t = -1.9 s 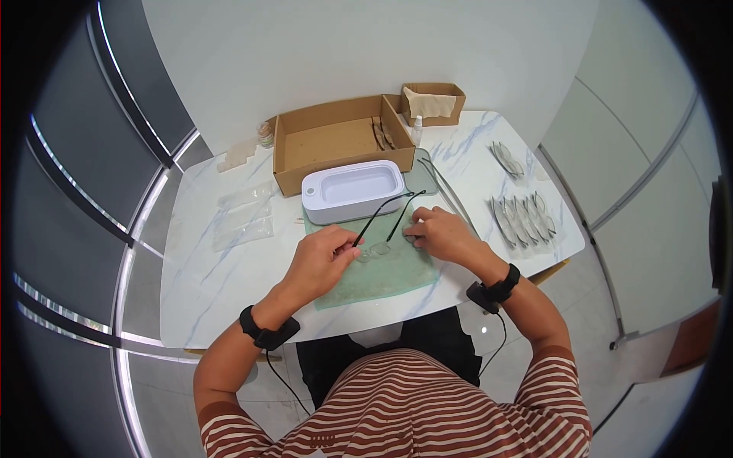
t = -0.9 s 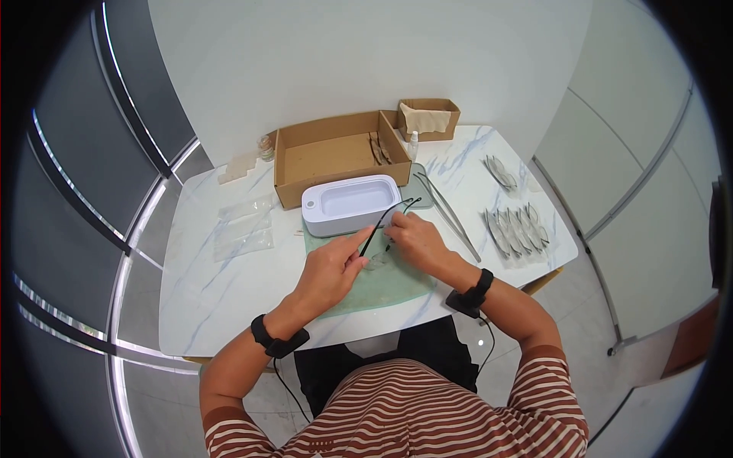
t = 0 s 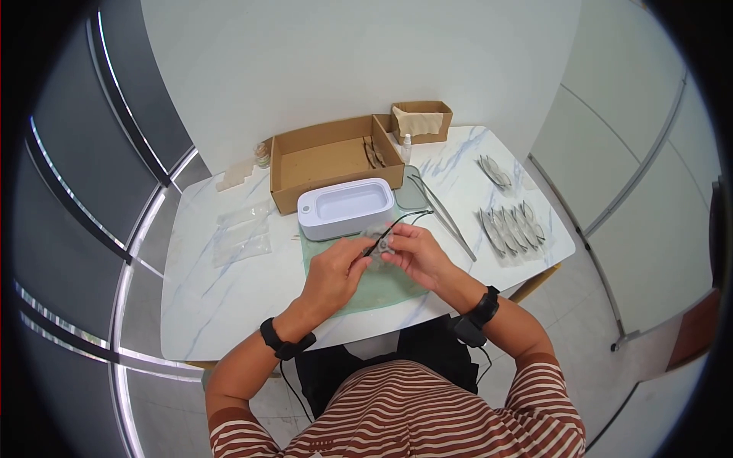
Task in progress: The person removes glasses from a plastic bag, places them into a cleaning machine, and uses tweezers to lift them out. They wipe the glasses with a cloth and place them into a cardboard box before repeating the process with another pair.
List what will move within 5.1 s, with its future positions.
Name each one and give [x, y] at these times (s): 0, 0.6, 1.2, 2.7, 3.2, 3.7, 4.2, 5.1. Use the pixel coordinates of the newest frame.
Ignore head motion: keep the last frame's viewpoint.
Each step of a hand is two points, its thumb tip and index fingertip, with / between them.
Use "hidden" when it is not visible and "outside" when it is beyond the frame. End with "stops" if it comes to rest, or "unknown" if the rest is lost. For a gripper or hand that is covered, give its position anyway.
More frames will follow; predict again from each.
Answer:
black rimless glasses: [379, 246] [382, 263] [382, 265] [373, 268] [385, 222] [345, 166] [353, 176] [320, 159]
small gray wiping cloth: [380, 240] [393, 262] [376, 273] [401, 286] [417, 227] [377, 123] [364, 144] [323, 173]
left hand: [368, 262]/[371, 242] [364, 271]/[360, 263] [366, 273]/[360, 266] [347, 271]/[353, 263] [364, 234]/[362, 230] [343, 170]/[351, 169] [352, 181]/[359, 181] [322, 167]/[327, 164]
right hand: [387, 239]/[378, 231] [402, 263]/[393, 260] [376, 273]/[374, 257] [401, 289]/[392, 260] [419, 223]/[404, 215] [398, 124]/[388, 116] [367, 151]/[363, 136] [340, 189]/[332, 183]

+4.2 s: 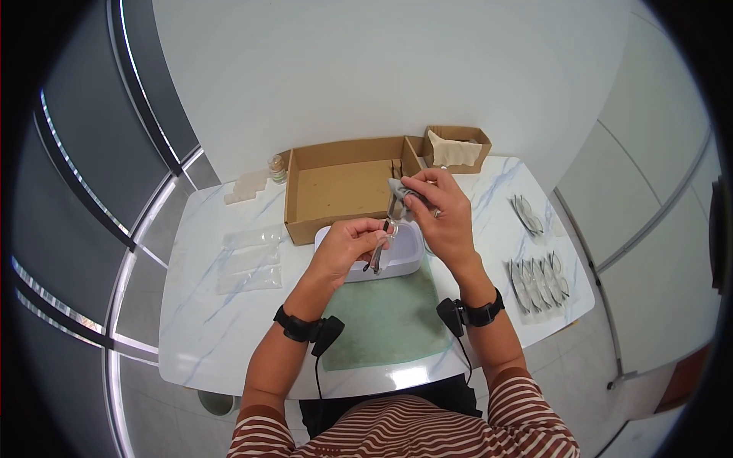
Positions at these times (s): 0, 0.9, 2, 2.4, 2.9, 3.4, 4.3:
black rimless glasses: [386, 227] [344, 204] [338, 199] [345, 203] [375, 161] [383, 182] [389, 178]
small gray wiping cloth: [405, 195] [352, 232] [450, 256] [456, 289] stops
left hand: [383, 233]/[391, 231] [348, 208]/[354, 204] [339, 204]/[346, 193] [345, 206]/[353, 199] [370, 165]/[365, 165] [377, 186]/[374, 189] [383, 186]/[380, 188]
right hand: [406, 200]/[404, 181] [372, 248]/[363, 243] [455, 252]/[450, 241] [477, 234]/[473, 224] [434, 190]/[432, 183] stops

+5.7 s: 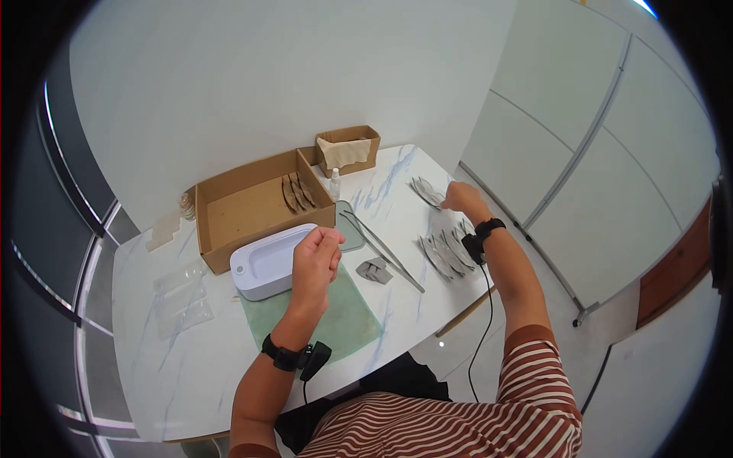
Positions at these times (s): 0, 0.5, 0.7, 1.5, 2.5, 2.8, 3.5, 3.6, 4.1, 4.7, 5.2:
black rimless glasses: [425, 194] [405, 173] [338, 181] [232, 215] [243, 206] [251, 205] [263, 225] [263, 227] [275, 239] [285, 260] [285, 260]
clear plastic bag: [427, 196] [406, 175] [343, 181] [239, 212] [247, 202] [243, 204] [166, 298] [171, 295] [180, 304] stops
left hand: [335, 231]/[342, 243] [307, 223]/[316, 231] [288, 214]/[304, 216] [219, 203]/[232, 207] [233, 207]/[243, 205] [220, 210]/[232, 208] [136, 304]/[143, 304] [140, 304]/[148, 305] [150, 309]/[156, 317] [153, 311]/[153, 315] [150, 308]/[145, 300]
right hand: [446, 208]/[451, 200] [413, 177]/[416, 175] [358, 184]/[363, 182] [284, 207]/[282, 202] [284, 211]/[279, 197] [289, 206]/[286, 197] [293, 208]/[290, 203] [293, 210]/[290, 204] [296, 220]/[294, 214] [300, 231]/[299, 225] [301, 217]/[300, 213]

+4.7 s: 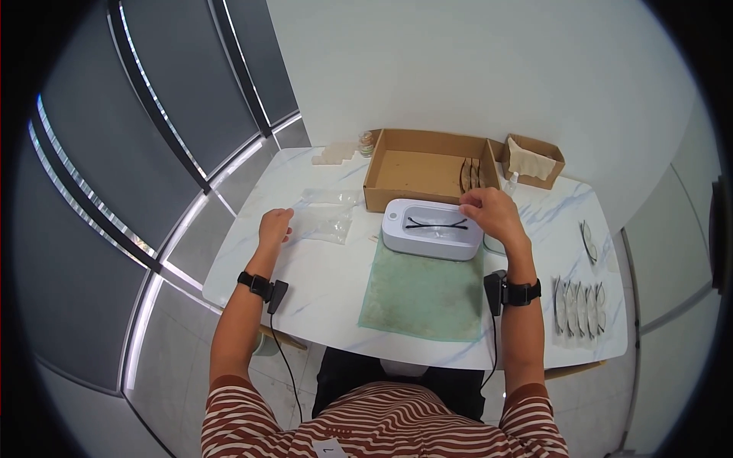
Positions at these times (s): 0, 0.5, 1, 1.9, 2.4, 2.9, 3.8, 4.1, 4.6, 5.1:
long metal tweezers: [522, 260] [522, 260] [522, 260] [522, 260] [522, 260] [522, 262] [498, 227] [501, 230] [493, 224] [495, 235]
left hand: [292, 210]/[290, 213] [291, 205]/[290, 198] [387, 231]/[391, 206] [398, 244]/[396, 218] [414, 208]/[411, 194] [385, 170]/[366, 184] [398, 236]/[395, 209] [401, 240]/[401, 211] stops
right hand: [464, 210]/[465, 205] [470, 198]/[471, 194] [489, 176]/[486, 175] [484, 180]/[482, 177] [533, 234]/[534, 227] [516, 263]/[527, 252] [493, 235]/[484, 224] [494, 242]/[484, 232] [486, 231]/[479, 220] [490, 242]/[479, 230]

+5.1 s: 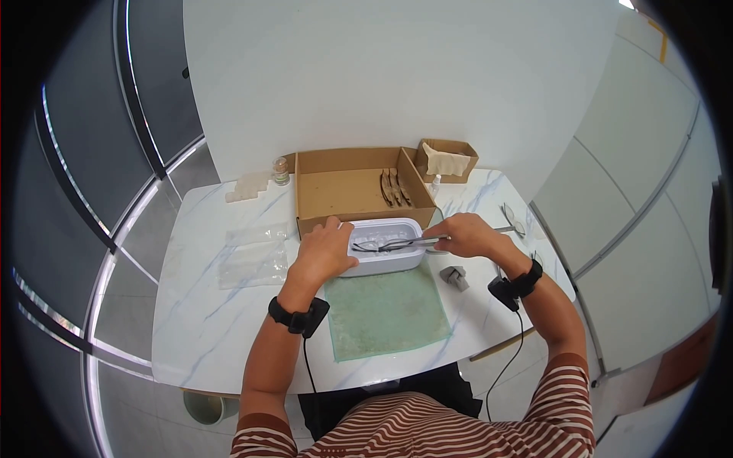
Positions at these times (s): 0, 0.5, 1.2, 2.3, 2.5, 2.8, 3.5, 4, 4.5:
right hand: [439, 246]/[424, 237] [434, 246]/[422, 234] [432, 248]/[420, 239] [432, 245]/[428, 233] [446, 243]/[439, 232] [445, 242]/[437, 233] [437, 249]/[428, 239] [440, 238]/[434, 229] [449, 247]/[441, 238]

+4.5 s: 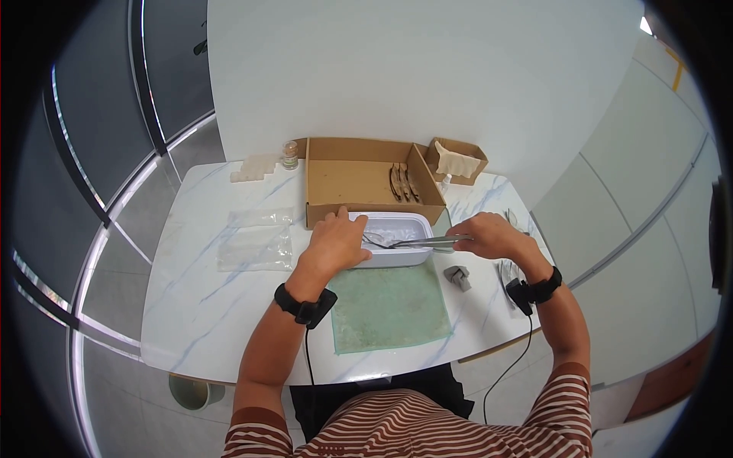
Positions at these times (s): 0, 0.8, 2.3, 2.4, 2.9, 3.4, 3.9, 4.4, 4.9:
black rimless glasses: [386, 244] [389, 235] [389, 241] [388, 242] [389, 233] [388, 234] [390, 238] [390, 239] [395, 229]
long metal tweezers: [463, 239] [452, 230] [461, 223] [457, 230] [463, 218] [459, 212] [462, 220] [455, 217] [455, 202]
right hand: [459, 246]/[451, 236] [452, 238]/[446, 228] [462, 230]/[453, 219] [458, 238]/[448, 229] [464, 229]/[455, 216] [461, 222]/[449, 210] [464, 226]/[455, 218] [454, 227]/[445, 218] [460, 204]/[451, 204]

